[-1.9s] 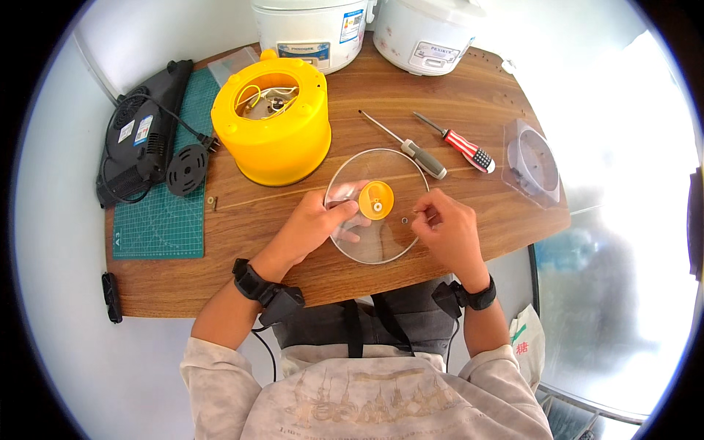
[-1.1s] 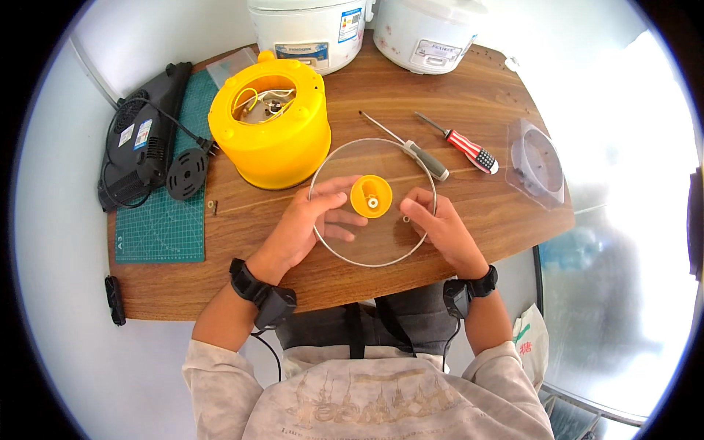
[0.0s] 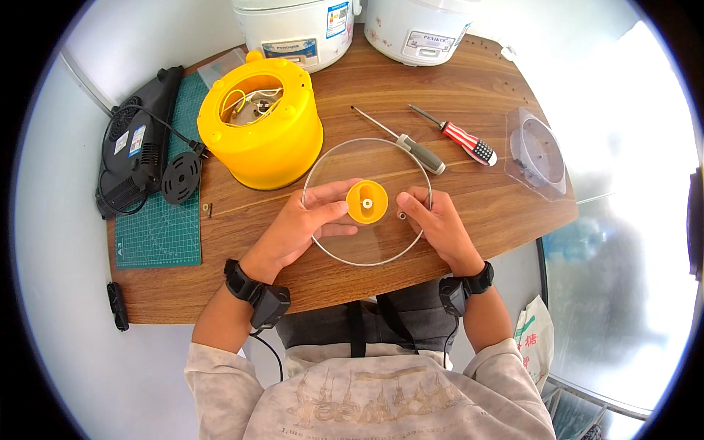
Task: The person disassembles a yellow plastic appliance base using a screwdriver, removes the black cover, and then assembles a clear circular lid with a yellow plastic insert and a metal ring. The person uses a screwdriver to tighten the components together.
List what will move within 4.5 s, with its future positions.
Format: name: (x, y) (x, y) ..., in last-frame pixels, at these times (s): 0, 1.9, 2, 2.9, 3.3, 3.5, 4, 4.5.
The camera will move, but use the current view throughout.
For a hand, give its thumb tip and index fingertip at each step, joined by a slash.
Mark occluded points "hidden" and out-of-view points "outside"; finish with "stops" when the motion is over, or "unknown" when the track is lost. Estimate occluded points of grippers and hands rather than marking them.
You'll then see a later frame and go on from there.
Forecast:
small metal screw: hidden hidden hidden hidden (382, 209) (382, 195) (368, 193) (366, 194)
left hand: (347, 202)/(358, 183) (343, 200)/(357, 183) (343, 200)/(357, 183) (339, 189)/(353, 175) stops
right hand: (399, 194)/(401, 218) (408, 191)/(404, 204) (411, 189)/(406, 200) (423, 207)/(437, 208) (383, 212)/(383, 208) (386, 192)/(382, 188) (375, 196)/(377, 186) (372, 198)/(373, 187)

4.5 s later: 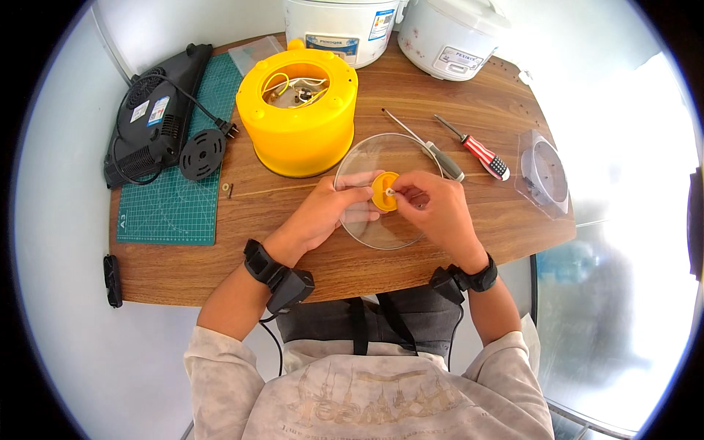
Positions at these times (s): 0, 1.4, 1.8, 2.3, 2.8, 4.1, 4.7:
gray-handled screwdriver: (428, 146) (428, 146) (428, 146) (428, 146) (428, 146) (459, 214) (454, 213)
right hand: (398, 197)/(398, 187) (392, 202)/(396, 193) (392, 201)/(399, 194) (390, 206)/(400, 199) (463, 163)/(467, 167) (469, 237)/(471, 211) (474, 229)/(459, 205)

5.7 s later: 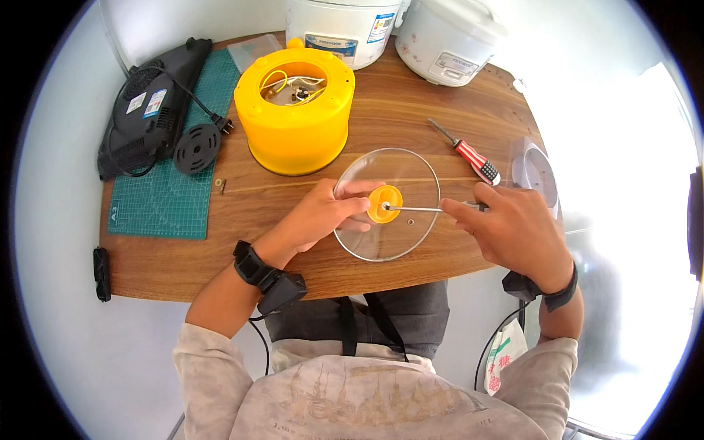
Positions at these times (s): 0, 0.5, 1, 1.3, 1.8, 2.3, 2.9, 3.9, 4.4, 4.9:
glass lid with yellow knob: (386, 205) (394, 205) (391, 197) (379, 207) (367, 228) (368, 254) (366, 253) (359, 243) (357, 245) (364, 258)
gray-handled screwdriver: (447, 209) (448, 242) (396, 281) (398, 298) (440, 267) (446, 263) (442, 262) (379, 304) (390, 307) (426, 273)
small metal screw: (386, 207) (393, 208) (391, 201) (379, 209) (367, 231) (370, 256) (367, 256) (358, 244) (356, 248) (364, 259)
left hand: (369, 202)/(383, 187) (372, 208)/(387, 185) (368, 216)/(370, 182) (355, 225)/(356, 193) (347, 243)/(348, 210) (348, 268)/(348, 237) (346, 268)/(348, 235) (338, 263)/(336, 229) (334, 265)/(330, 231) (343, 274)/(344, 240)
right hand: (473, 225)/(454, 204) (457, 261)/(454, 239) (399, 291)/(385, 291) (409, 295)/(386, 305) (449, 283)/(445, 264) (465, 271)/(447, 257) (462, 270)/(443, 256) (380, 320)/(364, 301) (397, 323)/(374, 302) (444, 286)/(431, 269)

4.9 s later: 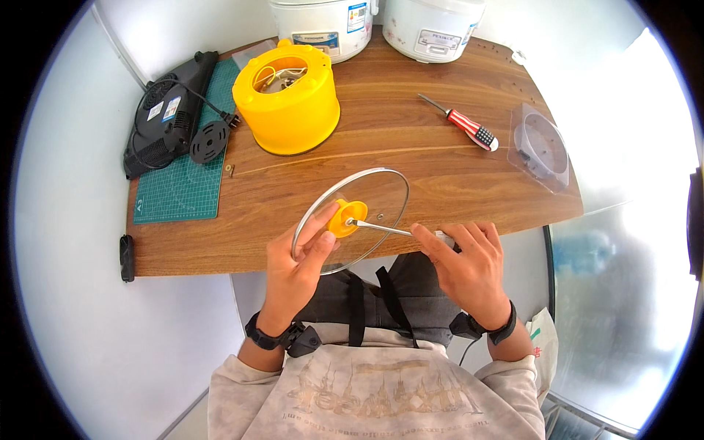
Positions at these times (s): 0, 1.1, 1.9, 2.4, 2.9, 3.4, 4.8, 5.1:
glass lid with yellow knob: (350, 220) (347, 222) (348, 203) (342, 203) (342, 206) (347, 207) (353, 215) (355, 214)
gray-handled screwdriver: (416, 235) (415, 234) (374, 270) (366, 283) (413, 235) (423, 228) stops
small metal screw: (350, 221) (347, 223) (346, 201) (339, 203) (342, 212) (347, 211) (353, 217) (353, 215)
left hand: (328, 235)/(331, 205) (328, 234)/(330, 207) (323, 224)/(321, 191) (314, 225)/(313, 187) (318, 225)/(319, 188) (321, 222)/(327, 191) (329, 229)/(332, 202) (330, 230)/(335, 200)
right hand: (439, 251)/(418, 228) (442, 248)/(415, 226) (373, 287)/(357, 260) (375, 297)/(340, 271) (420, 253)/(414, 225) (440, 244)/(426, 219) (453, 245)/(431, 218) (444, 247)/(426, 225)

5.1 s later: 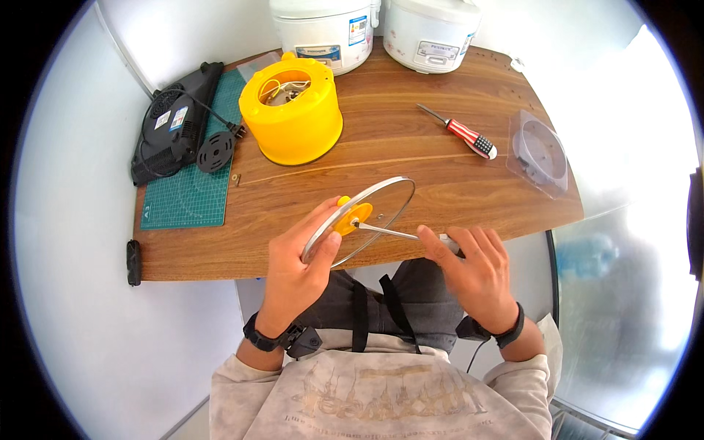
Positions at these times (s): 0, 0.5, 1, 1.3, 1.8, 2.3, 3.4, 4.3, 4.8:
glass lid with yellow knob: (357, 221) (352, 204) (345, 203) (353, 214) (354, 217) (352, 220) (343, 213) (350, 206) (349, 181)
gray-handled screwdriver: (425, 239) (389, 263) (397, 256) (421, 235) (425, 228) (422, 230) (396, 261) (397, 253) (404, 232)
small metal screw: (355, 222) (348, 202) (344, 204) (353, 218) (355, 219) (352, 222) (343, 215) (351, 207) (352, 181)
left hand: (333, 237)/(338, 208) (328, 224)/(320, 191) (322, 224)/(323, 192) (325, 226)/(336, 200) (329, 227)/(341, 204) (330, 231)/(342, 206) (319, 227)/(328, 199) (291, 214)/(337, 185) (336, 157)/(351, 157)
right hand: (444, 253)/(426, 232) (387, 274)/(377, 255) (396, 269)/(385, 251) (431, 251)/(419, 226) (448, 242)/(426, 216) (450, 241)/(424, 219) (398, 275)/(393, 249) (405, 265)/(388, 252) (406, 244)/(398, 223)

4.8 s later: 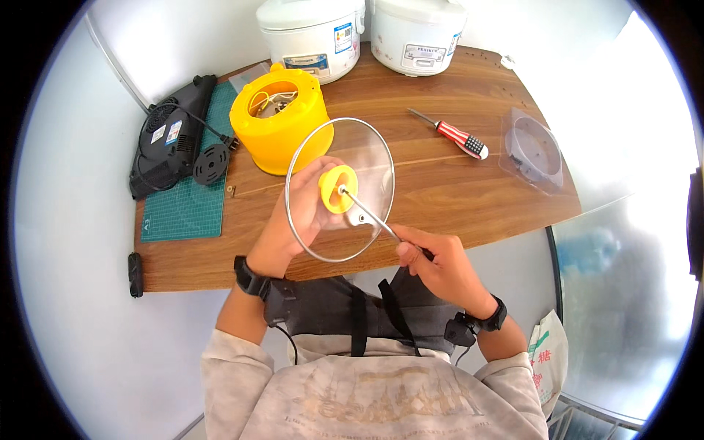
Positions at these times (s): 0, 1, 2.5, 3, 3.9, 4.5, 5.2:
glass lid with yellow knob: (340, 189) (350, 196) (358, 208) (361, 211) (360, 207) (353, 187) (357, 188)
gray-handled screwdriver: (396, 238) (416, 211) (420, 211) (425, 205) (416, 231) (453, 180) (432, 175)
small metal screw: (342, 189) (351, 197) (360, 208) (363, 211) (360, 206) (353, 187) (357, 188)
left hand: (325, 166)/(340, 165) (346, 172)/(362, 190) (363, 182)/(370, 198) (365, 187)/(369, 199) (362, 174)/(366, 192) (348, 160)/(357, 175) (349, 162)/(359, 173)
right hand: (397, 249)/(389, 229) (427, 224)/(422, 208) (438, 223)/(426, 202) (448, 212)/(429, 193) (429, 246)/(419, 226) (450, 190)/(458, 178) (432, 186)/(437, 172)

